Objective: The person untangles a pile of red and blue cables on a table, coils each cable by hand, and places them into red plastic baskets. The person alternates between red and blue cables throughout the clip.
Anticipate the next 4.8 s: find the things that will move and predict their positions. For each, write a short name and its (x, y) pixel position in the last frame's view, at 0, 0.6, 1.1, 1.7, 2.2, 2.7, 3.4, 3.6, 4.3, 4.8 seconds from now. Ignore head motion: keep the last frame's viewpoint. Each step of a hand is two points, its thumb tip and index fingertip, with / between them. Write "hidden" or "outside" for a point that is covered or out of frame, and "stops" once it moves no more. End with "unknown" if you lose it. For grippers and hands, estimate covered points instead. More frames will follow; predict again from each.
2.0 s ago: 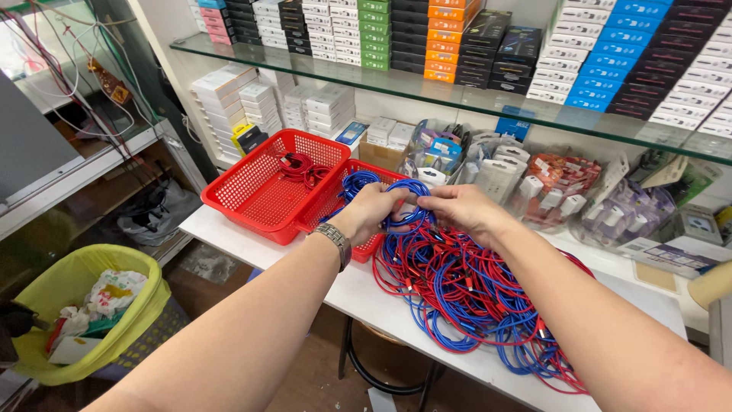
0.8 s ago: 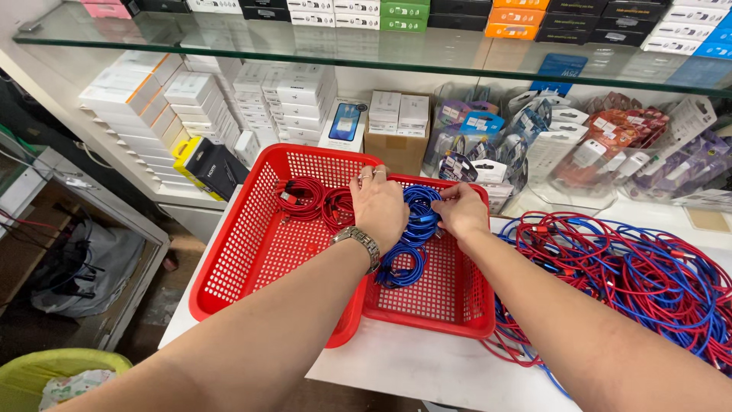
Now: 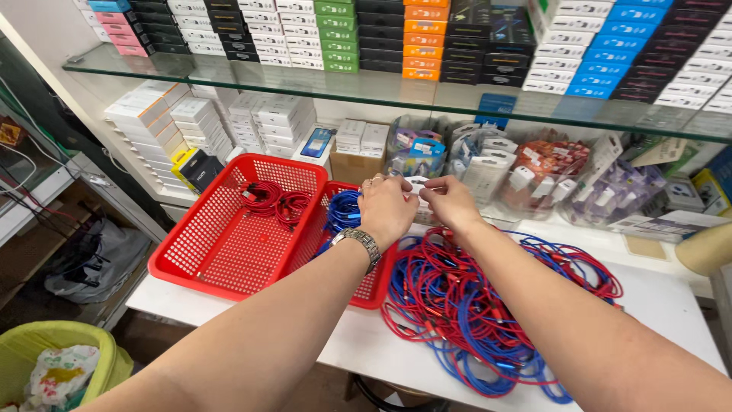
red charging cable: hidden (502, 251) (513, 227) (513, 173) (503, 222) (463, 227) (502, 201) (556, 206) (638, 177) (596, 249)
left hand: (413, 199)/(408, 189) (502, 234)/(495, 229) (505, 243)/(508, 235) (497, 170)/(506, 187) (520, 249)/(515, 256) (447, 193)/(455, 200) (412, 216)/(415, 212) (487, 206)/(475, 188) (549, 240)/(548, 218) (447, 238)/(454, 237)
right hand: (421, 191)/(426, 185) (519, 269)/(517, 266) (529, 200)/(533, 209) (496, 244)/(494, 218) (509, 194)/(502, 205) (488, 277)/(470, 237) (548, 169)/(532, 181) (578, 159)/(554, 176) (704, 122)/(663, 127) (604, 250)/(621, 254)

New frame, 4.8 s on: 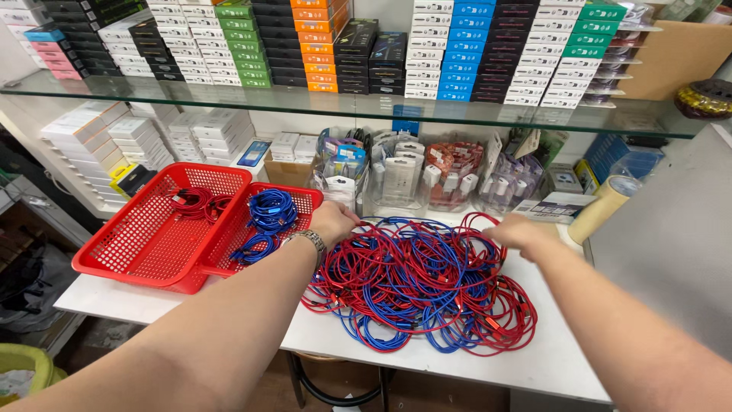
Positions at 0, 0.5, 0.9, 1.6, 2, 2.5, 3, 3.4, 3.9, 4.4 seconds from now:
red charging cable: (471, 225) (379, 231) (380, 190) (332, 155) (317, 175) (305, 159) (370, 180) (375, 203) (358, 197) (336, 183)
left hand: (350, 225)/(356, 224) (347, 219)/(351, 210) (371, 162)/(366, 172) (317, 119)/(335, 122) (303, 141)/(319, 143) (277, 124)/(295, 116) (360, 205)/(367, 191) (360, 187)/(365, 195) (353, 161)/(367, 172) (312, 128)/(330, 128)
right hand: (481, 227)/(498, 230) (407, 247)/(410, 245) (388, 210)/(391, 225) (407, 236)/(407, 224) (399, 222)/(405, 203) (358, 232)/(360, 246) (384, 125)/(379, 149) (379, 203)/(370, 196) (372, 236)/(367, 211) (363, 218)/(356, 205)

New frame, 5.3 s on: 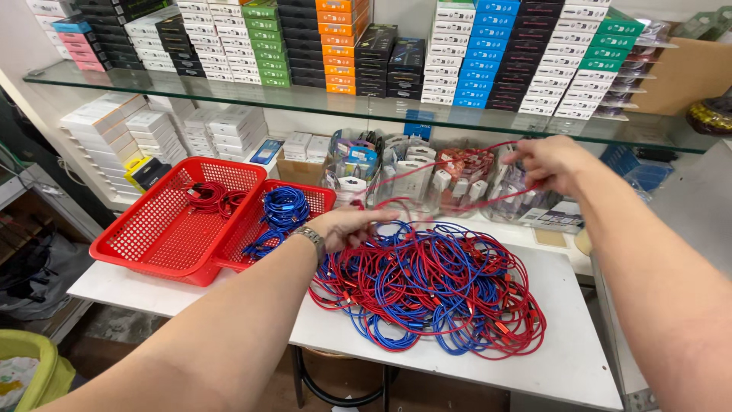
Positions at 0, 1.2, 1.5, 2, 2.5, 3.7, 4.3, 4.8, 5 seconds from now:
red charging cable: (446, 192) (424, 211) (426, 223) (406, 162) (378, 154) (372, 173) (409, 143) (394, 200) (411, 186)
left hand: (395, 217)/(383, 226) (432, 201)/(433, 216) (361, 158)/(372, 170) (357, 128)/(363, 145) (361, 109)/(371, 110) (380, 143)/(390, 156) (386, 100)/(399, 115) (402, 187)/(404, 213) (405, 145)/(407, 171)
right hand: (517, 147)/(504, 165) (448, 193)/(435, 201) (526, 300)/(519, 314) (455, 200)/(445, 212) (393, 241)/(386, 250) (374, 211)/(370, 232) (441, 192)/(430, 196) (466, 173)/(457, 182) (484, 172)/(476, 179)

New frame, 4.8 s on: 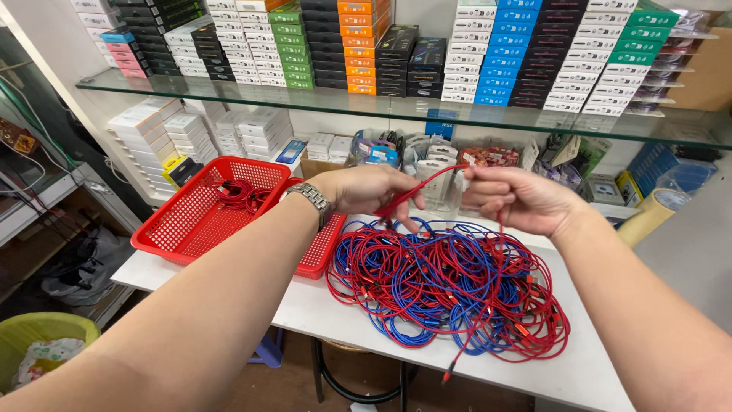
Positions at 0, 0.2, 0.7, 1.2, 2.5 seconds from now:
red charging cable: (406, 195) (422, 180) (396, 138) (372, 154) (405, 196)
left hand: (415, 181)/(417, 207) (416, 139)/(417, 164) (381, 88)/(387, 100) (368, 120)/(376, 133) (417, 160)/(426, 183)
right hand: (478, 166)/(470, 176) (498, 166)/(490, 173) (399, 225)/(405, 245) (416, 219)/(402, 231) (424, 183)/(426, 178)

